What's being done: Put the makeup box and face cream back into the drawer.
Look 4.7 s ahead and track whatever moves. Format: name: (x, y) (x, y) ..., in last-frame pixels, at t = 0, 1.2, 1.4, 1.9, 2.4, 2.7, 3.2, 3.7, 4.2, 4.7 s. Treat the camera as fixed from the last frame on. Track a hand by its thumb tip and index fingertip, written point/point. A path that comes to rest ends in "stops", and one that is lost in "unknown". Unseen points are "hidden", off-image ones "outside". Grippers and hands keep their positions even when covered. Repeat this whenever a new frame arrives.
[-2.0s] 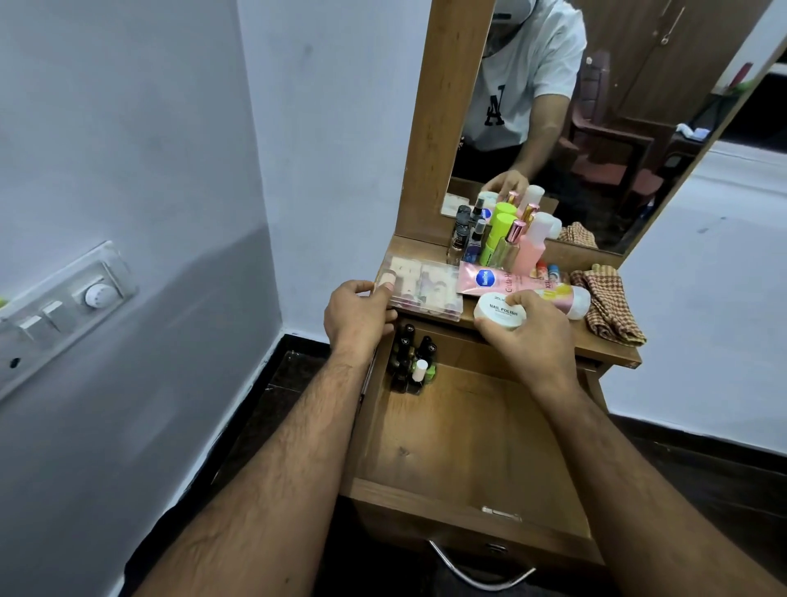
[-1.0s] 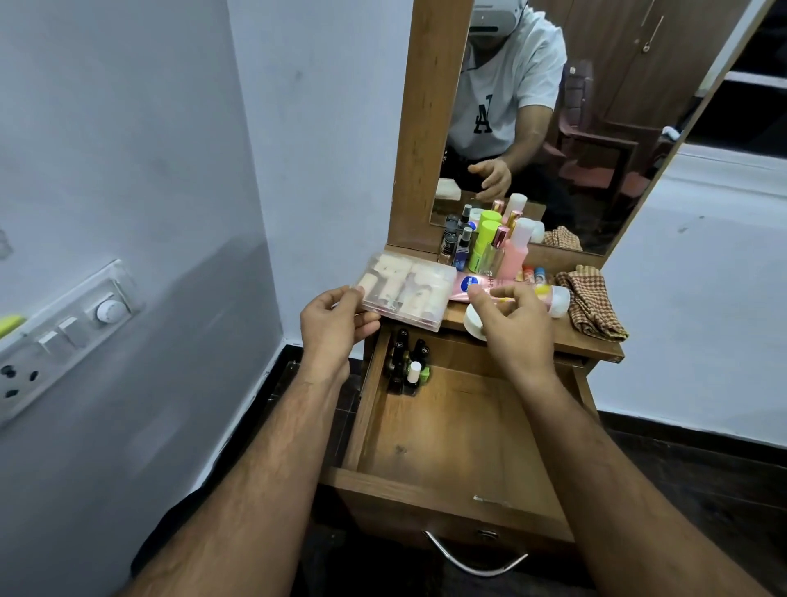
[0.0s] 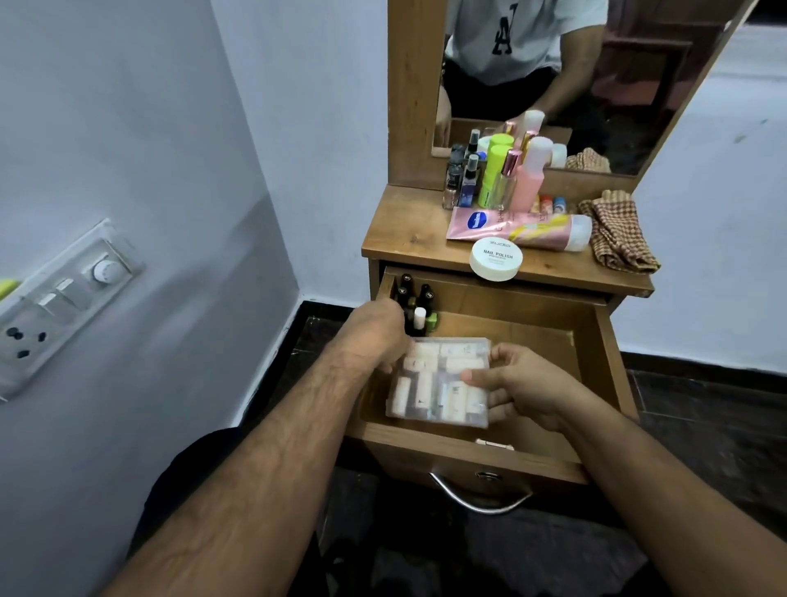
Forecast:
clear plastic makeup box: (440, 382) (432, 384) (433, 384) (424, 389) stops
round white jar: (496, 259) (496, 259) (496, 259) (496, 259) (494, 258) (498, 261) (424, 361) (420, 367) stops
left hand: (413, 340)/(402, 340) (425, 383)/(423, 376) (429, 383)/(423, 373) (456, 317)/(455, 323) (472, 271)/(469, 245) (476, 269)/(473, 252) (390, 273)/(396, 277) (395, 292)/(395, 293) (406, 308)/(407, 300) (406, 315)/(404, 299)
right hand: (460, 381)/(470, 367) (468, 391)/(466, 371) (467, 394)/(460, 371) (491, 326)/(489, 326) (515, 250)/(522, 257) (504, 264)/(514, 262) (435, 363)/(444, 353) (433, 367)/(443, 362) (441, 330)/(441, 335) (427, 334)/(425, 333)

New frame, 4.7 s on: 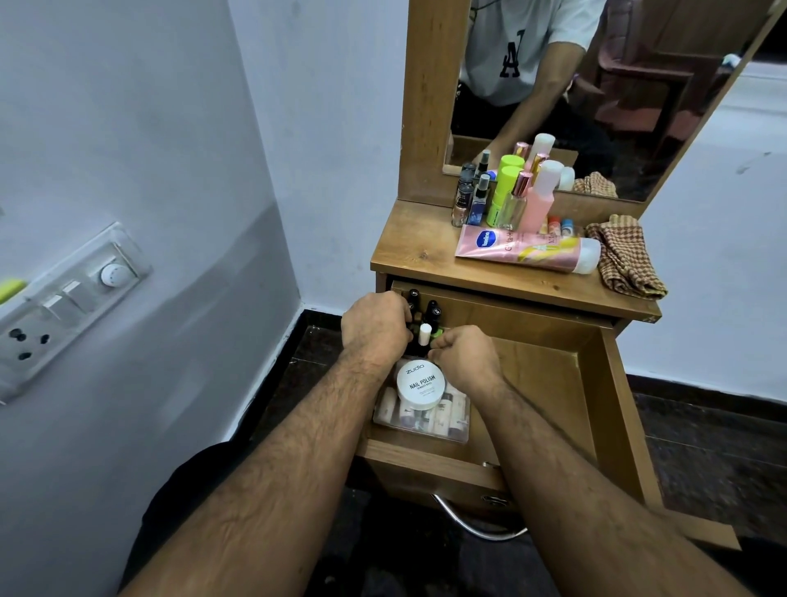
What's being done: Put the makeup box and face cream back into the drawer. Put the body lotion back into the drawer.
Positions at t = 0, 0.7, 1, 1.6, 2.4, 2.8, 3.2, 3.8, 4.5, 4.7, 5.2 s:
pink Vaseline lotion tube: (528, 249) (528, 249) (528, 249) (531, 248) (527, 304) (511, 415) (500, 443) (499, 448) stops
left hand: (412, 330)/(411, 314) (405, 327)/(403, 308) (416, 306)/(414, 299) (475, 235)/(464, 232) (458, 285)/(453, 269) (442, 409)/(439, 401) (432, 431)/(437, 423) (456, 420)/(447, 417) (450, 412)/(447, 410) (452, 407)/(449, 404) (494, 353)/(492, 346)
right hand: (432, 350)/(430, 349) (437, 350)/(426, 347) (460, 326)/(452, 336) (599, 242)/(605, 238) (611, 291)/(624, 302) (559, 415)/(573, 407) (550, 470)/(551, 446) (538, 443)/(531, 423) (531, 454)/(527, 438) (525, 443)/(521, 422) (513, 368)/(512, 359)

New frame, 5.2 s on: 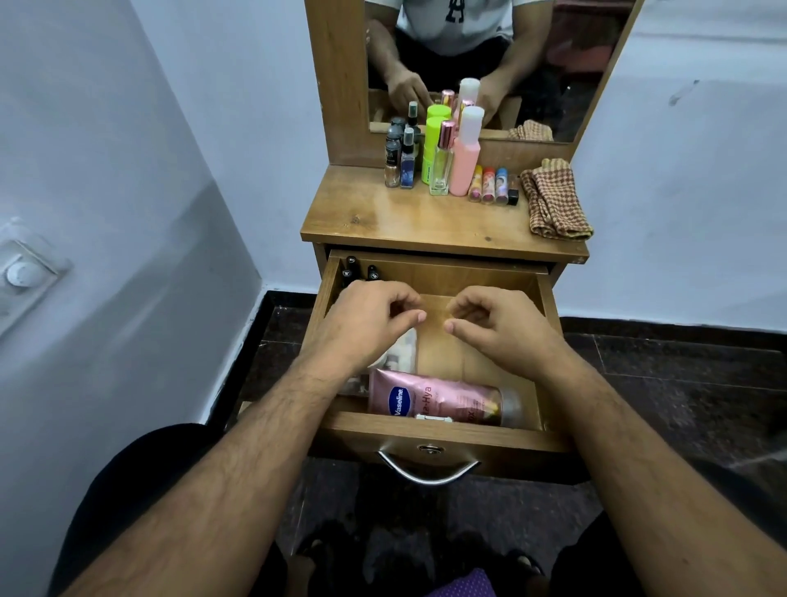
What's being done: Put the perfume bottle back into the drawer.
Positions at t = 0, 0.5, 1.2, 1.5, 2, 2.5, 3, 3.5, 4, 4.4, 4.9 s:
small blue spray bottle: (407, 164) (407, 164) (407, 164) (407, 163) (406, 167) (423, 212) (440, 280) (426, 288) (423, 284) (415, 284) (412, 282)
small dark-capped glass bottle: (391, 166) (391, 166) (391, 166) (392, 161) (392, 166) (405, 206) (424, 275) (412, 284) (409, 284) (400, 281) (397, 280)
left hand: (424, 310)/(424, 303) (395, 218)/(391, 203) (387, 179)/(377, 159) (395, 173)/(380, 156) (392, 179)/(384, 164) (411, 227)/(404, 218) (424, 290)/(418, 280) (406, 295)/(407, 295) (417, 301)/(407, 300) (406, 310)/(407, 301) (399, 313)/(404, 297)
right hand: (445, 322)/(444, 313) (441, 231)/(447, 216) (410, 183)/(419, 167) (406, 181)/(422, 155) (401, 180)/(413, 171) (413, 236)/(424, 230) (436, 295)/(441, 293) (427, 301)/(429, 300) (424, 299)/(424, 297) (416, 298)/(416, 299) (414, 297)/(416, 305)

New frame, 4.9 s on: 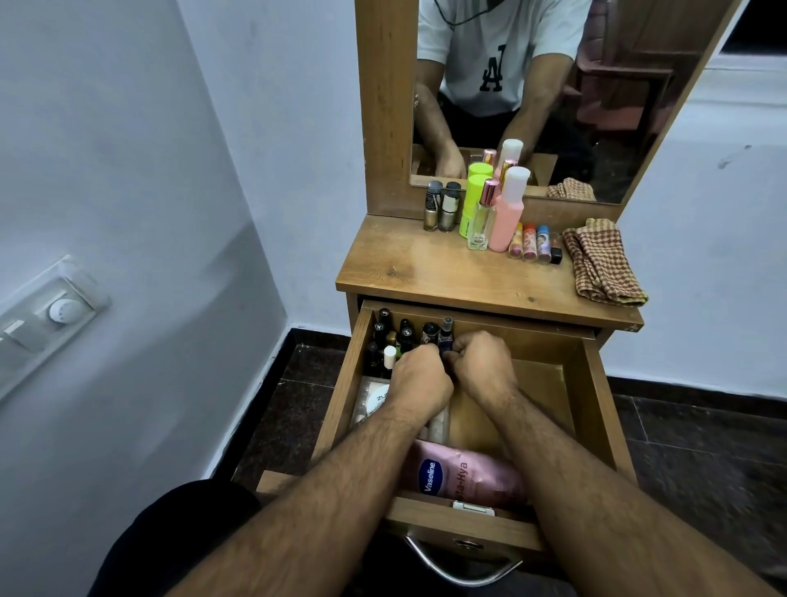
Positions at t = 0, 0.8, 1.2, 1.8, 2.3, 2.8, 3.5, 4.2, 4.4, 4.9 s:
small dark-capped amber bottle: (432, 213) (432, 213) (432, 213) (425, 212) (420, 210) (407, 215) (426, 277) (429, 319) (430, 330) (432, 357)
small dark-capped bottle with pale label: (449, 213) (449, 213) (449, 213) (434, 200) hidden hidden (472, 290) (458, 362) (454, 361) (451, 363)
left hand: (432, 372)/(437, 354) (431, 367)/(438, 357) (442, 279)/(442, 269) (438, 217)/(427, 195) (419, 222)/(415, 210) (409, 226)/(401, 214) (434, 296)/(424, 283) (419, 353)/(429, 351) (417, 356)/(424, 349) (413, 351)/(422, 343)
right hand: (447, 354)/(449, 363) (447, 357)/(449, 363) (463, 285)/(463, 288) (444, 220)/(438, 207) (448, 215)/(443, 207) (445, 225)/(437, 216) (462, 293)/(475, 290) (463, 371)/(453, 359) (453, 377)/(447, 352) (447, 382)/(452, 369)

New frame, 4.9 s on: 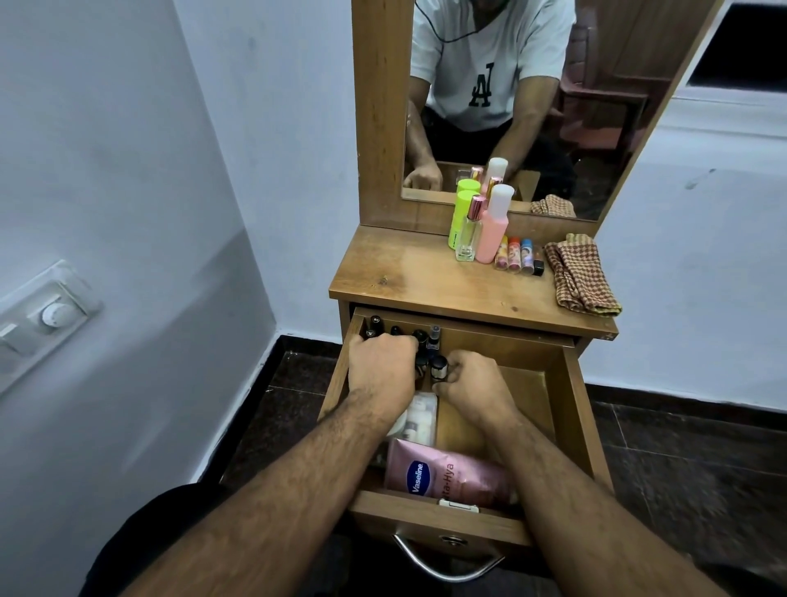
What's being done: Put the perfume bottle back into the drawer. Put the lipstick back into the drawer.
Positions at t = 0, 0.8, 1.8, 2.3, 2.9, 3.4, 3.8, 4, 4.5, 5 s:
blue-capped lip balm: (526, 255) (526, 255) (526, 255) (526, 255) (526, 255) (526, 255) (527, 254) (536, 256) (470, 257) (471, 274)
left hand: (402, 357)/(411, 349) (412, 352)/(412, 337) (402, 348)/(412, 331) (427, 343)/(425, 325) (502, 267)/(507, 257) (492, 270)/(490, 261) (495, 268)/(491, 265) (505, 262)/(496, 268) (475, 242)/(471, 261) (477, 258)/(469, 275)
right hand: (435, 387)/(440, 375) (431, 376)/(435, 371) (428, 378)/(436, 372) (467, 352)/(472, 347) (533, 273)/(533, 269) (520, 267)/(527, 261) (527, 261)/(535, 257) (536, 255)/(548, 256) (524, 254)/(519, 266) (515, 261)/(524, 270)

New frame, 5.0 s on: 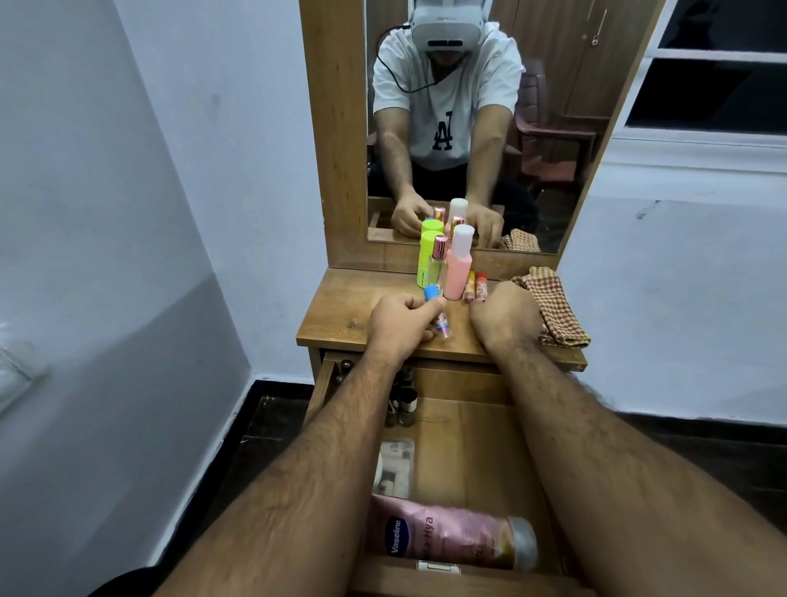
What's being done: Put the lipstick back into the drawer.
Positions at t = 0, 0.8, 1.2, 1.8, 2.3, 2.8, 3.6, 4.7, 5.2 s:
blue-capped lip balm: (439, 313) (442, 397) (454, 406) (454, 427) (448, 419) stops
red-capped lip balm: (481, 288) (465, 378) (458, 390) (451, 411) (442, 407) stops
yellow-capped lip balm: (470, 287) (470, 287) (470, 287) (470, 287) (470, 287) (470, 287) (470, 287) (483, 298) (439, 311)
left hand: (444, 297)/(438, 314) (442, 385)/(440, 388) (451, 404)/(448, 403) (427, 420)/(428, 421) (431, 433)/(436, 428) (421, 435)/(427, 427) (449, 413)/(451, 405) (449, 302)/(454, 311) (439, 297)/(436, 308)
right hand: (482, 297)/(493, 304) (481, 397)/(483, 399) (478, 405)/(478, 403) (468, 412)/(472, 411) (462, 409)/(463, 405) (471, 418)/(467, 413) (475, 405)/(473, 407) (488, 311)/(494, 329) (484, 300)/(487, 314)

